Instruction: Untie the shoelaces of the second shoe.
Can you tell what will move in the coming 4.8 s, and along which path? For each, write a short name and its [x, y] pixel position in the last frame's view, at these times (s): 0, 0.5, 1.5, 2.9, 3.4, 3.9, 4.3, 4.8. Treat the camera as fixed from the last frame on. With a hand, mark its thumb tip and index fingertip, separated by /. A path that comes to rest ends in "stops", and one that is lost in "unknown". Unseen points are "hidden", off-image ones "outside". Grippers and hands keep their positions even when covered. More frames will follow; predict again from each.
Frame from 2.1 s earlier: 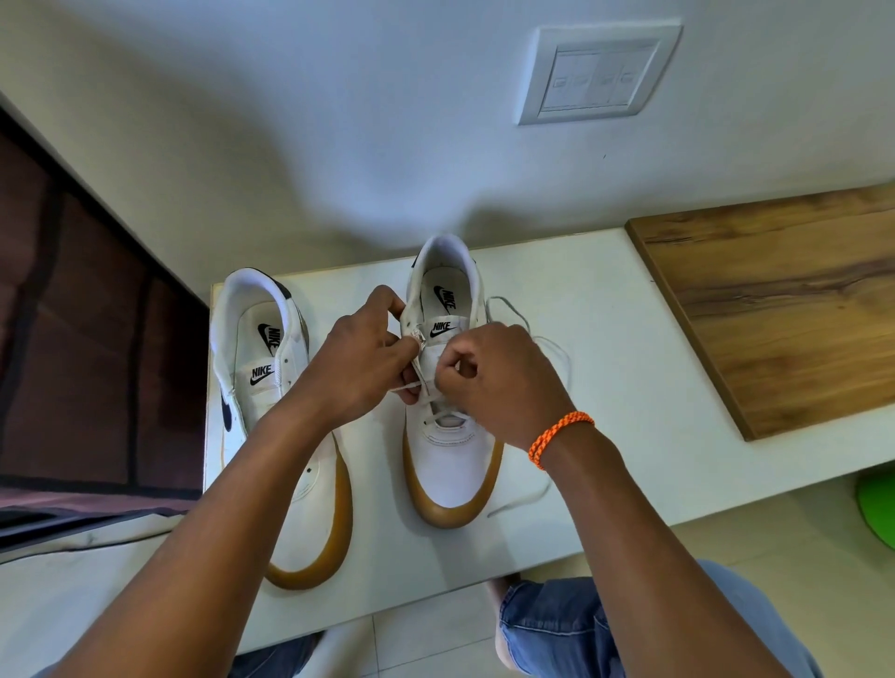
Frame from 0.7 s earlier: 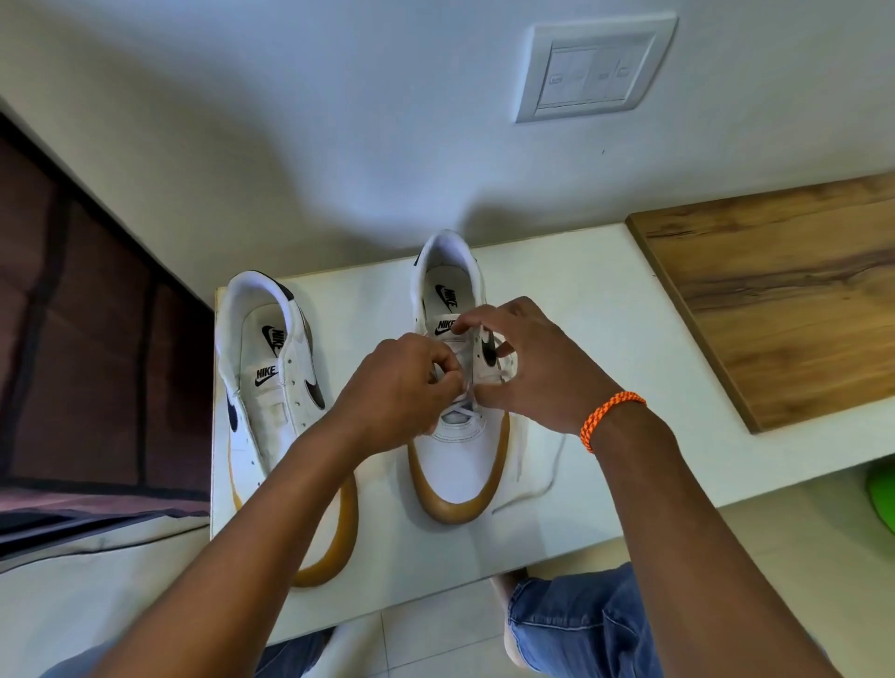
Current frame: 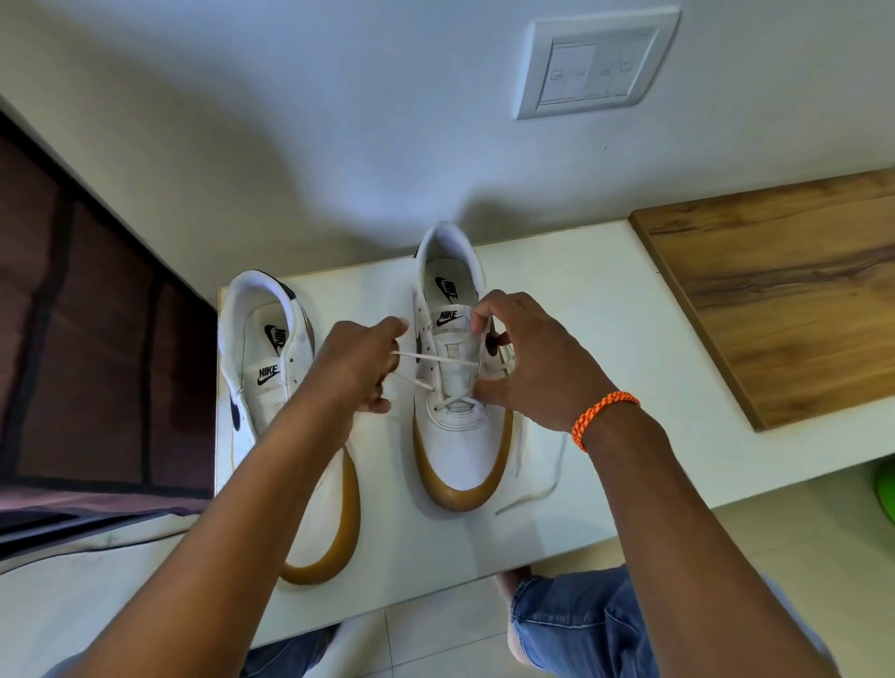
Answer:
white shoelace: [439, 366] [462, 394] [458, 364] [472, 347] [451, 353] [450, 354] [462, 362] [430, 375]
left hand: [400, 321]/[395, 361] [470, 371]/[477, 365] [437, 317]/[447, 314] [482, 344]/[487, 344] [415, 314]/[431, 297] [418, 300]/[431, 313] [457, 345]/[462, 355] [387, 313]/[399, 316]

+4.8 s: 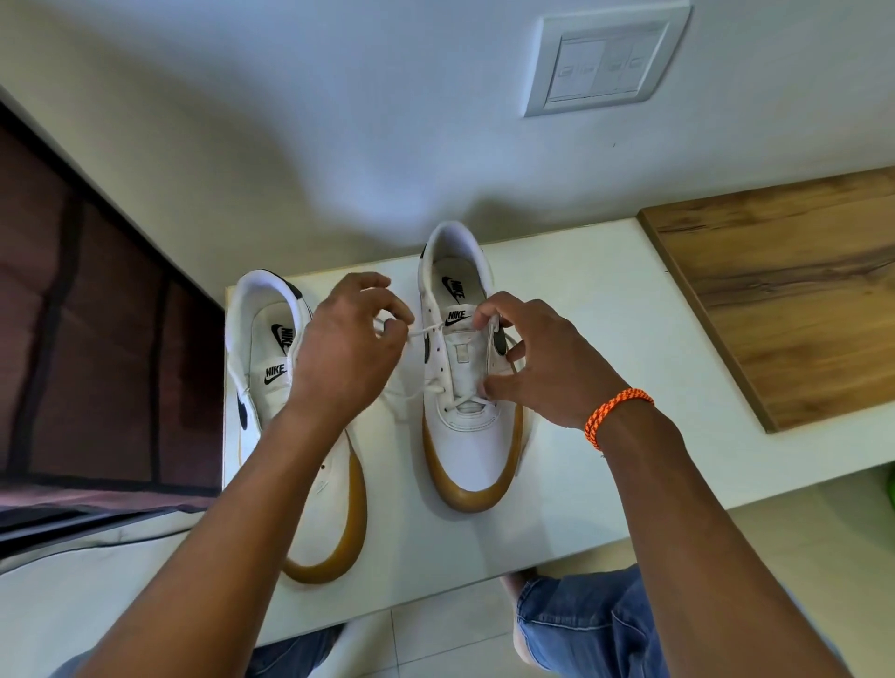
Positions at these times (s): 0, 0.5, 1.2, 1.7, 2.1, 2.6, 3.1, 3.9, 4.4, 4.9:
white shoelace: [436, 375] [446, 390] [463, 387] [466, 382] [444, 392] [447, 390] [448, 396] [455, 394] [446, 395] [441, 394]
left hand: [393, 313]/[405, 315] [442, 337]/[426, 337] [425, 342]/[429, 341] stops
right hand: [475, 389]/[474, 324] [458, 379]/[453, 388] [484, 364]/[486, 375] [490, 362]/[489, 368] [447, 383]/[447, 390] [455, 380]/[446, 375] [464, 376]/[451, 369] [466, 368]/[468, 378] [453, 382]/[454, 391] [451, 383]/[449, 390]

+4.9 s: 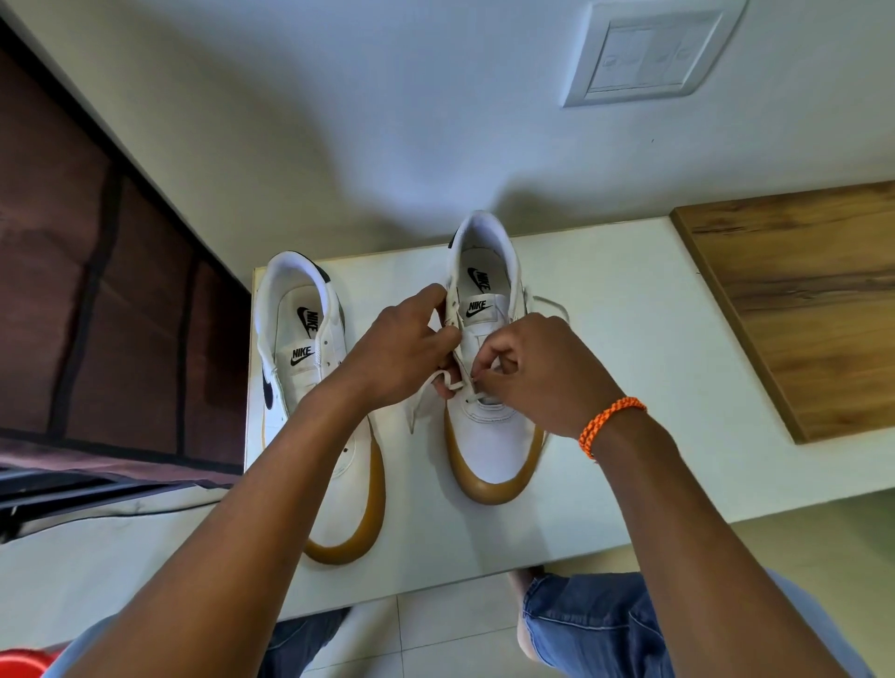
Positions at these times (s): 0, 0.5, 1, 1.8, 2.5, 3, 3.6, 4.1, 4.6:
white shoelace: [466, 384] [469, 383] [468, 383] [524, 368] [476, 276] [507, 325] [478, 384] [496, 386] [501, 384]
left hand: [449, 329]/[453, 327] [449, 331]/[455, 328] [448, 332]/[453, 329] [523, 379]/[509, 374] [404, 255]/[406, 268] [482, 339]/[504, 320] [418, 345]/[429, 356] [484, 334]/[495, 328] [508, 365]/[512, 380]
right hand: [476, 374]/[474, 381] [482, 372]/[476, 378] [472, 378]/[472, 382] [539, 362]/[532, 337] [551, 349]/[544, 372] [546, 279]/[520, 287] [522, 328]/[521, 354] [501, 384]/[497, 292] [495, 423]/[492, 299]

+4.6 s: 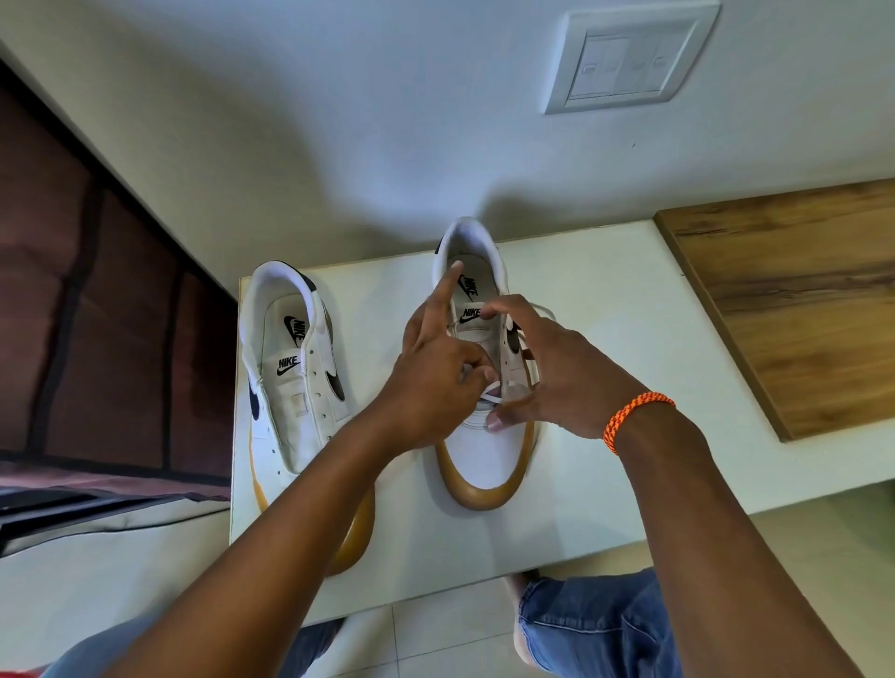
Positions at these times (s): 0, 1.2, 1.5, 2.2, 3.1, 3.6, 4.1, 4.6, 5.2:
white shoelace: [489, 390] [492, 389] [482, 364] [483, 367] [491, 398] [467, 359] [478, 376] [477, 350] [457, 343]
left hand: [496, 371]/[500, 387] [492, 379]/[497, 376] [468, 327]/[476, 340] [476, 338]/[484, 344] [490, 364]/[502, 361] [447, 312]/[452, 312] [479, 357]/[486, 363] [474, 344]/[471, 356] [420, 296]/[423, 323]
right hand: [484, 430]/[478, 306] [492, 412]/[482, 331] [486, 400]/[484, 330] [485, 402]/[487, 334] [489, 401]/[487, 336] [486, 402]/[489, 338] [486, 400]/[486, 336] [497, 394]/[489, 356] [505, 397]/[493, 358]

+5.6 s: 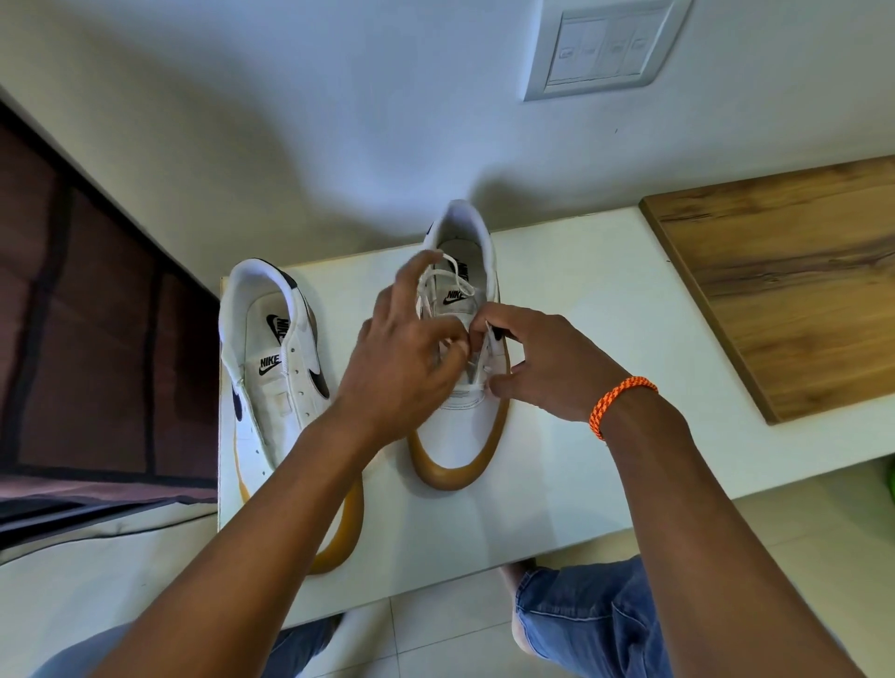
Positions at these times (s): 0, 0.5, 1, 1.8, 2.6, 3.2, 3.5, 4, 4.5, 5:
white shoelace: [450, 315] [448, 333] [419, 335] [426, 360] [521, 293] [529, 403] [510, 397] [404, 294] [401, 284] [467, 367]
left hand: [470, 343]/[472, 346] [433, 301]/[436, 322] [379, 298]/[392, 320] [436, 320]/[427, 335] [427, 319]/[415, 346] [414, 314]/[409, 289] [442, 340]/[461, 345] [479, 403]/[468, 381] [458, 339]/[460, 366] [476, 360]/[471, 350]
right hand: [484, 387]/[473, 347] [468, 388]/[479, 348] [470, 381]/[477, 359] [441, 404]/[463, 388] [627, 214]/[614, 225] [527, 297]/[519, 308] [499, 333]/[500, 306] [474, 421]/[456, 319] [481, 412]/[482, 338] [480, 406]/[479, 334]

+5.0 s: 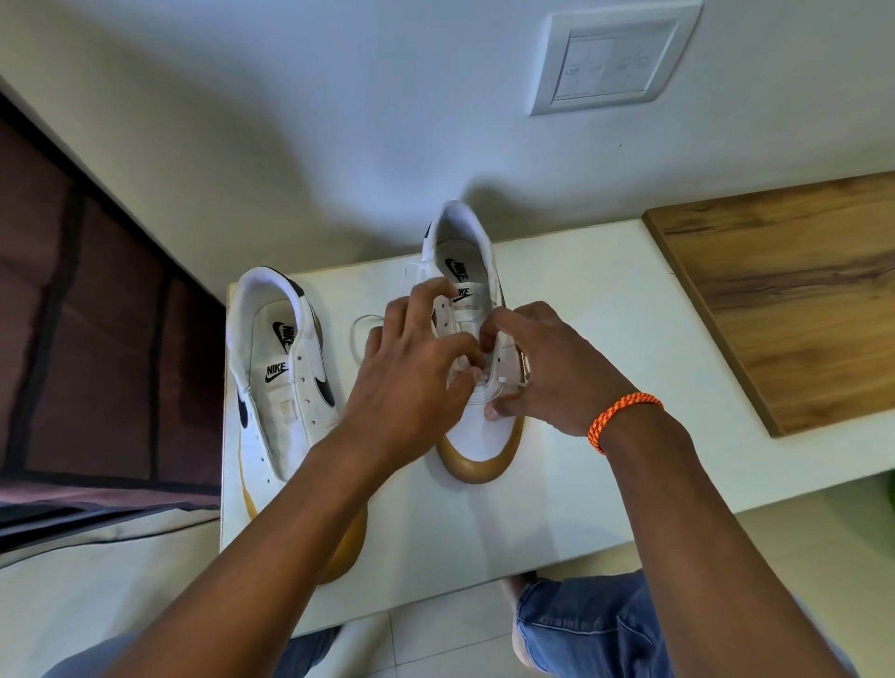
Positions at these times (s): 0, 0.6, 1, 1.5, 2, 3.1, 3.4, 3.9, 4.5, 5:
white shoelace: [473, 377] [466, 362] [475, 384] [473, 387] [475, 382] [469, 390] [457, 366] [463, 362] stops
left hand: [481, 370]/[477, 360] [452, 340]/[460, 338] [477, 388]/[486, 373] [477, 381]/[483, 373] [481, 378]/[483, 371] [478, 378]/[478, 374] [447, 338]/[462, 335] [447, 336]/[459, 330] [456, 341]/[463, 341] [460, 347]/[464, 347]

